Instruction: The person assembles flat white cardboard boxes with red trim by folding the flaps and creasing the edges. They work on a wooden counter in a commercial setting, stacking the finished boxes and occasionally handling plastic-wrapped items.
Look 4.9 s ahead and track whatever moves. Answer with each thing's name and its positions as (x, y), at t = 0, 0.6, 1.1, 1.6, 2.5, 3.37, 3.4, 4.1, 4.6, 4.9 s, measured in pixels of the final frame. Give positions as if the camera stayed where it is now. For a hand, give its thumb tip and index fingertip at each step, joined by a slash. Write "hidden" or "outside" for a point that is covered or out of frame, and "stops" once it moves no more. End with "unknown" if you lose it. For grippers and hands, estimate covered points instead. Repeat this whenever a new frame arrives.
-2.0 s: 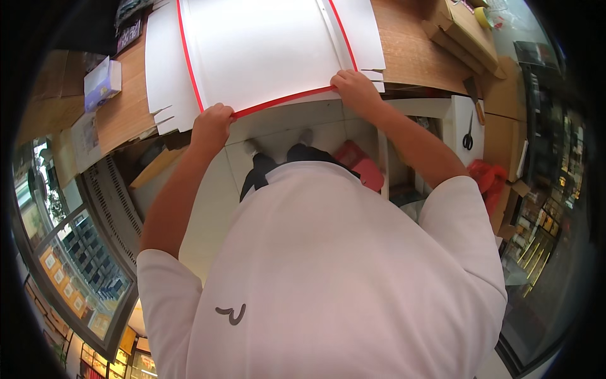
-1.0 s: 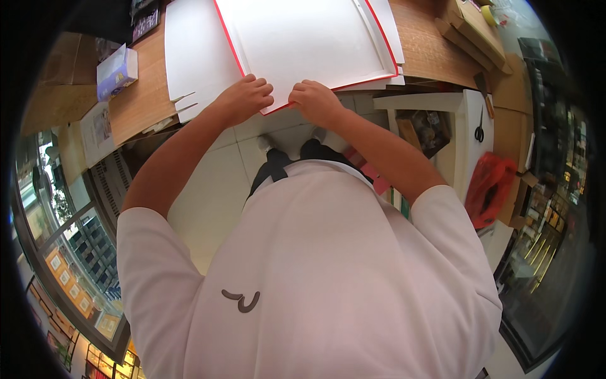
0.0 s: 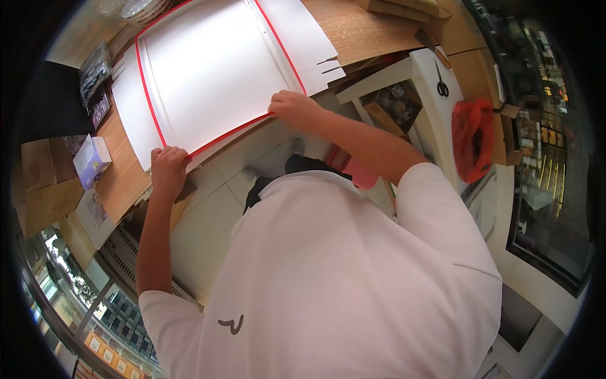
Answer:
white cardboard box tray with red trim: (216, 71) (209, 69) (211, 78) (208, 70) (253, 50) hidden hidden hidden hidden hidden
left hand: (188, 158)/(185, 159) (253, 127)/(252, 128) (253, 128)/(251, 128) (254, 129)/(251, 130) (215, 169)/(202, 155) outside outside (208, 164)/(204, 158) (233, 166)/(229, 160) (238, 170)/(234, 161)
right hand: (279, 115)/(274, 113) (275, 126)/(270, 121) (289, 114)/(278, 110) (288, 123)/(282, 116) (336, 130)/(331, 122) (510, 61)/(497, 57) (512, 49)/(500, 45) unknown

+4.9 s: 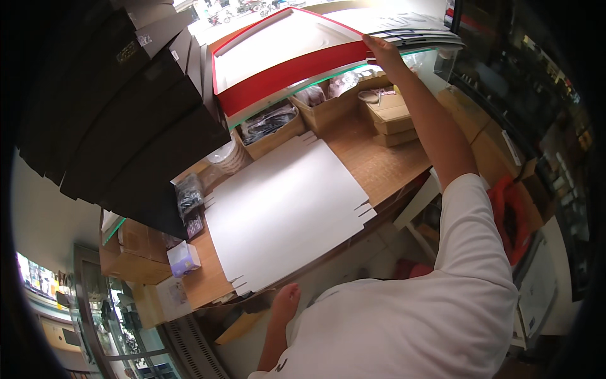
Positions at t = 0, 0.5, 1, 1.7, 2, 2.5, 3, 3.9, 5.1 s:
left hand: (299, 291)/(297, 285) (290, 290)/(288, 286) (284, 280)/(277, 266) (280, 276)/(276, 267) (279, 272)/(276, 268) (273, 256)/(269, 258) (298, 260)/(290, 246) (291, 263)/(288, 253) (269, 247)/(265, 246)
right hand: (364, 35)/(359, 40) (371, 67)/(373, 60) (339, 247)/(330, 235) (340, 239)/(339, 236) (337, 241)/(336, 238) (326, 224)/(330, 222) (324, 229)/(318, 216) (334, 234)/(331, 224) (325, 217)/(328, 207)

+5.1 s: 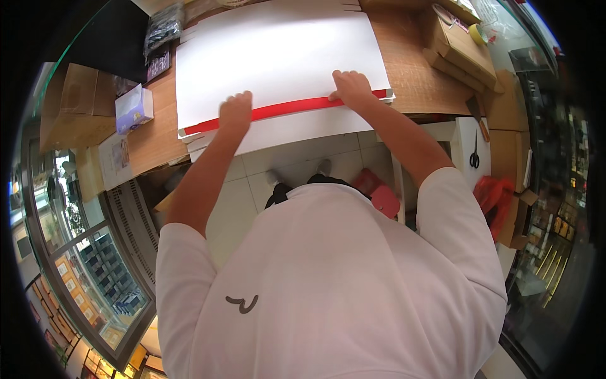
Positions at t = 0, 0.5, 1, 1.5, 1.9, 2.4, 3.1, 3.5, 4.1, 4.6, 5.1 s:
flat white cardboard box blank with red trim: (279, 57) (268, 55) (260, 60) (267, 63) (266, 62) (262, 74) (293, 80) (336, 85) (376, 116) (347, 115) (304, 108)
left hand: (249, 106)/(244, 103) (253, 108)/(239, 118) (228, 114)/(224, 126) (239, 129)/(251, 139) (245, 119)/(253, 122) (265, 126)/(273, 125) (255, 134)/(259, 128) (272, 140)/(275, 130) (300, 148)/(302, 138) (273, 134)/(278, 125) (230, 184)/(219, 174)
right hand: (332, 95)/(341, 86) (339, 95)/(358, 102) (359, 90)/(367, 102) (414, 87)/(409, 89) (393, 95)/(393, 94) (408, 114)/(405, 118) (395, 90)/(383, 90) (421, 110)/(419, 102) (437, 168)/(439, 158) (398, 186)/(396, 176) (324, 178)/(318, 172)

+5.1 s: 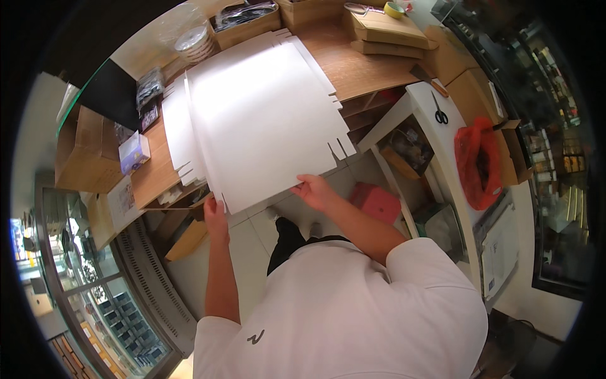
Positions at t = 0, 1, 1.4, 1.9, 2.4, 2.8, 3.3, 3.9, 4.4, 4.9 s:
flat white cardboard box blank with red trim: (263, 118) (258, 122) (256, 113) (259, 109) (242, 116) (237, 69) (232, 67) (234, 72) (236, 73) (237, 76)
left hand: (218, 199)/(210, 195) (244, 182)/(242, 178) (246, 175)/(249, 164) (222, 167)/(208, 154) (192, 199)/(193, 198) (183, 131)/(186, 135) (225, 137)/(218, 124) (234, 133)/(234, 124) (233, 131)/(235, 126) (229, 143)/(230, 140)
right hand: (299, 175)/(292, 172) (304, 166)/(300, 161) (294, 152)/(302, 145) (330, 118)/(336, 112) (335, 132)/(334, 129) (321, 72)/(327, 66) (283, 118)/(281, 114) (280, 103)/(282, 96) (269, 114)/(269, 112) (293, 114)/(288, 114)

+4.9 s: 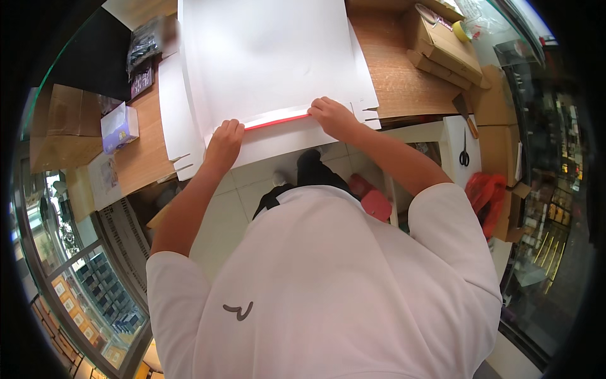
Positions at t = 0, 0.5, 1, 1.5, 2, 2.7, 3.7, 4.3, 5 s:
flat white cardboard box blank with red trim: (265, 55) (266, 57) (268, 55) (267, 48) (268, 55) (264, 45) (287, 62) (275, 81) (273, 75)
left hand: (238, 135)/(240, 132) (256, 130)/(258, 123) (232, 123)/(226, 122) (263, 110)/(249, 118) (242, 116)/(236, 125) (260, 125)/(270, 128) (256, 137)/(257, 116) (253, 144)/(250, 140) (234, 132)/(235, 124)
right hand: (320, 116)/(315, 114) (291, 125)/(289, 122) (328, 106)/(332, 107) (281, 105)/(293, 103) (313, 97)/(323, 105) (350, 42)/(350, 44) (310, 111)/(306, 108) (311, 134)/(309, 128) (325, 109)/(329, 99)

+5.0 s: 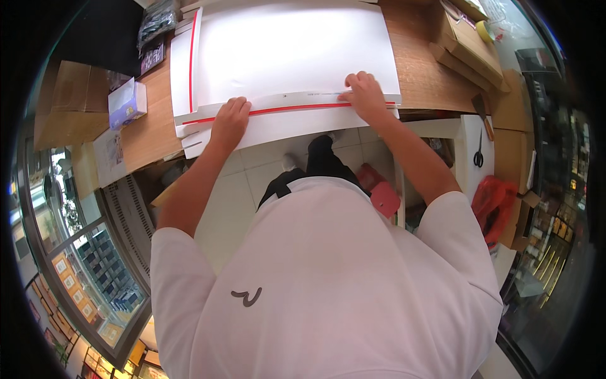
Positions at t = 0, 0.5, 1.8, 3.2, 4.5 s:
left hand: (247, 111)/(249, 102) (265, 113)/(268, 105) (234, 109)/(236, 102) (260, 109)/(262, 103) (274, 93)/(263, 99)
right hand: (342, 94)/(347, 84) (297, 110)/(294, 104) (355, 102)/(347, 97) (340, 106)/(344, 100) (336, 89)/(348, 96)

